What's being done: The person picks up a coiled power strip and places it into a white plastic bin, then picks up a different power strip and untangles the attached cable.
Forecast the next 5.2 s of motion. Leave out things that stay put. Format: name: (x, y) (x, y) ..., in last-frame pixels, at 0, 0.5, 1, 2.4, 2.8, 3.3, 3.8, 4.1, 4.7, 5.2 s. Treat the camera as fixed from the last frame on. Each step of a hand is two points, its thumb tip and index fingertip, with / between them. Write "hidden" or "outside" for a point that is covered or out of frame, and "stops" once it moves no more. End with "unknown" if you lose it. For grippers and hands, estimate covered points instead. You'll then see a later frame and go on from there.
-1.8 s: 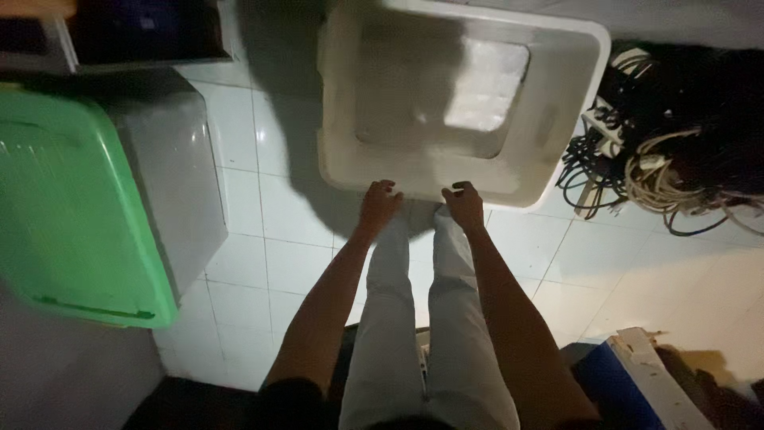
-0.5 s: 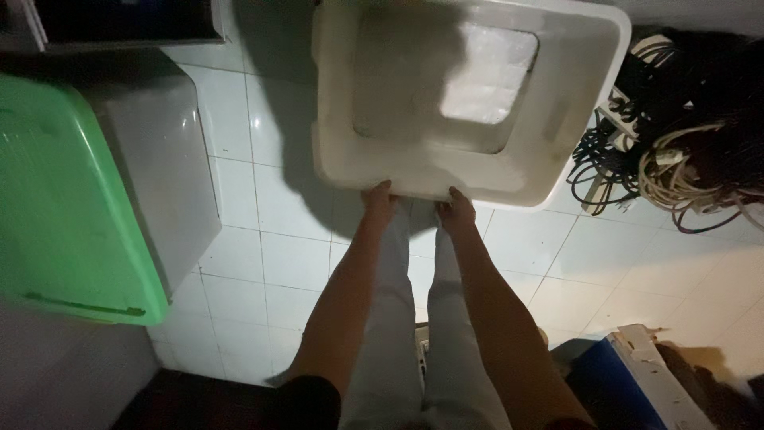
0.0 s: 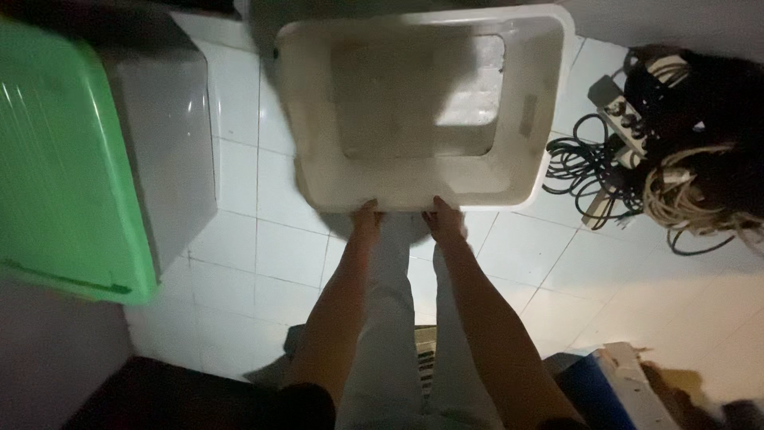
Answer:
white plastic bin: (420, 110) (388, 104) (356, 114) (319, 200) stops
left hand: (377, 202)/(365, 200) (375, 201)/(366, 199) (368, 205)/(367, 207) outside unknown
right hand: (438, 199)/(441, 201) (433, 181)/(438, 184) (418, 168)/(423, 168) outside unknown

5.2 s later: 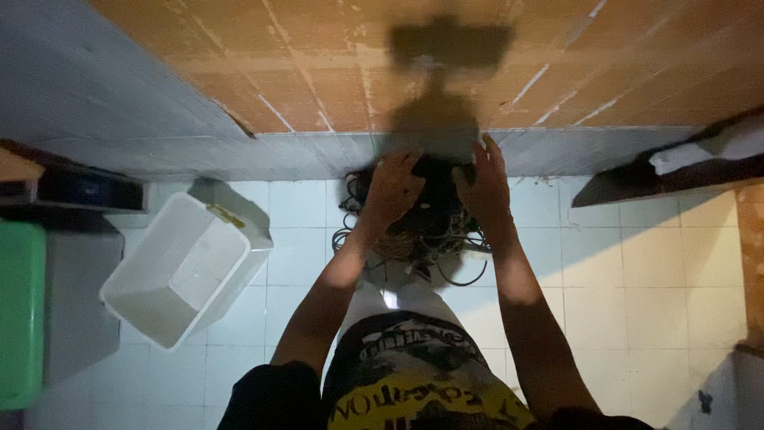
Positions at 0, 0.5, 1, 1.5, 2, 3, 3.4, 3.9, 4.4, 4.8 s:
cream power strip with coiled black cable: (432, 185) (432, 185) (432, 185) (432, 185) (432, 211) (435, 212) (439, 220) (446, 229) stops
left hand: (422, 181)/(418, 153) (429, 175)/(426, 151) (432, 225)/(430, 208) (431, 255)/(430, 239) (431, 268)/(431, 252) (425, 246)/(413, 221) (435, 274)/(431, 267) (432, 275)/(425, 267) (445, 274)/(442, 273) (442, 276)/(436, 274)
right hand: (454, 171)/(474, 141) (466, 174)/(479, 150) (453, 221)/(459, 207) (436, 258)/(440, 244) (433, 264)/(439, 253) (420, 273)/(428, 260) (451, 260)/(447, 260) (451, 267)/(450, 263) (434, 287)/(434, 284) (433, 298)/(437, 288)

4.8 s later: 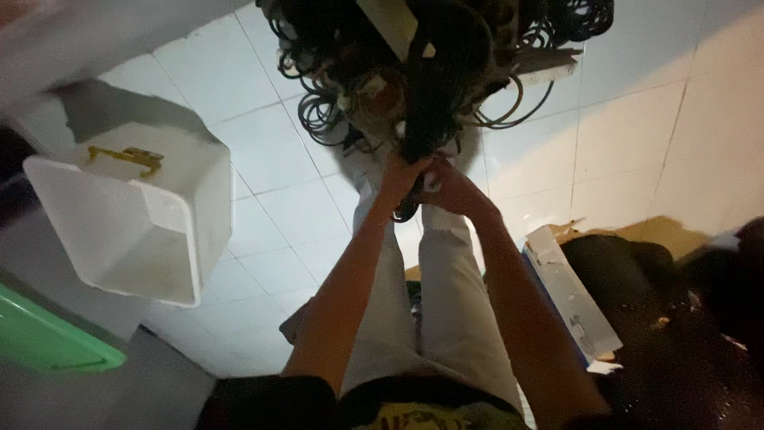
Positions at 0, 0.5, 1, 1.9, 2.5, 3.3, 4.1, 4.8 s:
cream power strip with coiled black cable: (424, 78) (418, 111) (413, 134) (197, 356) outside outside outside (6, 418)
left hand: (429, 158)/(422, 152) (415, 179)/(411, 181) (398, 174)/(384, 158) (244, 265)/(259, 233) outside/(20, 409) outside (132, 328)/(192, 290) (209, 332)/(216, 313)
right hand: (419, 196)/(425, 176) (413, 190)/(413, 174) (423, 207)/(419, 202) (279, 426)/(281, 344) outside outside outside/(105, 423) outside

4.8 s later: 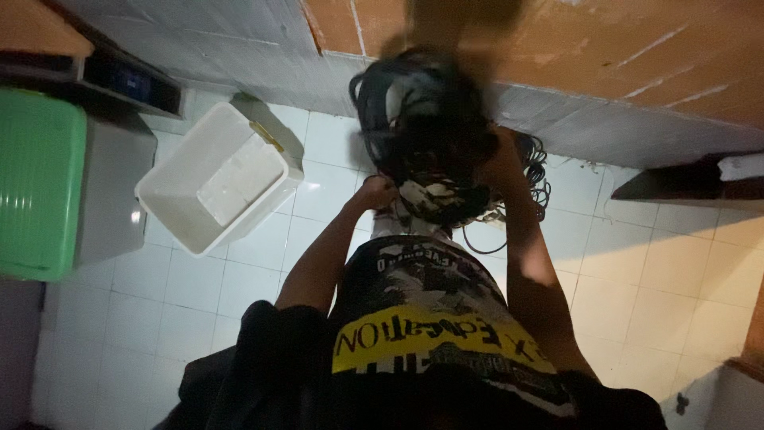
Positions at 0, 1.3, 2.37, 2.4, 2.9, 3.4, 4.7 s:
cream power strip with coiled black cable: (424, 131) (426, 136) (464, 116) (464, 116) (460, 121) (465, 133) (477, 135)
left hand: (397, 192)/(395, 191) (399, 159)/(400, 146) (461, 187)/(457, 174) (461, 188)/(456, 175) (465, 195)/(458, 169) (385, 142)/(404, 135) (396, 150)/(403, 147)
right hand: (473, 163)/(482, 129) (431, 167)/(454, 144) (452, 159)/(457, 146) (453, 158)/(457, 146) (451, 164)/(458, 147) (469, 166)/(470, 164) (476, 166)/(493, 146)

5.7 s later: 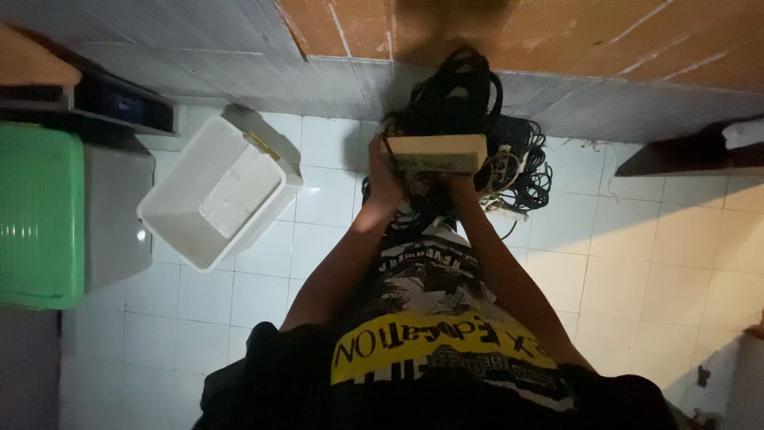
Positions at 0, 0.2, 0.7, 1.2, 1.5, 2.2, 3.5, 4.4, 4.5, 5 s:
cream power strip with coiled black cable: (439, 143) (440, 141) (454, 138) (448, 151) (440, 152) (432, 144) (420, 147) (435, 168) (438, 172) (449, 196)
left hand: (399, 147)/(398, 133) (396, 155)/(391, 139) (400, 166)/(381, 168) (415, 171)/(409, 150) (409, 154)/(411, 143) (406, 144)/(409, 144) (385, 162)/(399, 152) (405, 193)/(414, 176) (410, 196)/(415, 181) (429, 220)/(425, 202)
right hand: (435, 161)/(436, 156) (439, 160)/(439, 155) (463, 144)/(459, 137) (464, 143)/(457, 136) (465, 140)/(457, 133) (471, 128)/(459, 123) (428, 168)/(436, 116) (439, 184)/(445, 140) (443, 190)/(446, 141) (461, 223)/(450, 168)

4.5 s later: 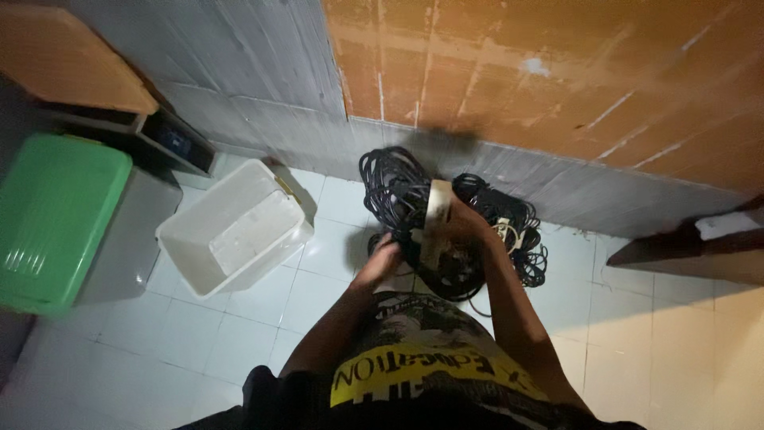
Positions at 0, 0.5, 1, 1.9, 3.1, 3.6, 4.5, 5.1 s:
cream power strip with coiled black cable: (425, 221) (433, 243) (395, 264) (250, 340) (172, 320) (164, 281) (127, 250) (109, 250)
left hand: (400, 241)/(406, 229) (415, 266)/(413, 249) (385, 295)/(381, 276) (263, 364)/(250, 347) (191, 341)/(181, 332) (186, 310)/(175, 303) (166, 273)/(166, 268) (148, 271)/(144, 265)
right hand: (426, 233)/(433, 194) (439, 263)/(434, 216) (404, 286)/(393, 242) (254, 373)/(218, 320) (161, 336)/(142, 305) (153, 292)/(132, 267) (113, 260)/(101, 228) (91, 259)/(76, 227)

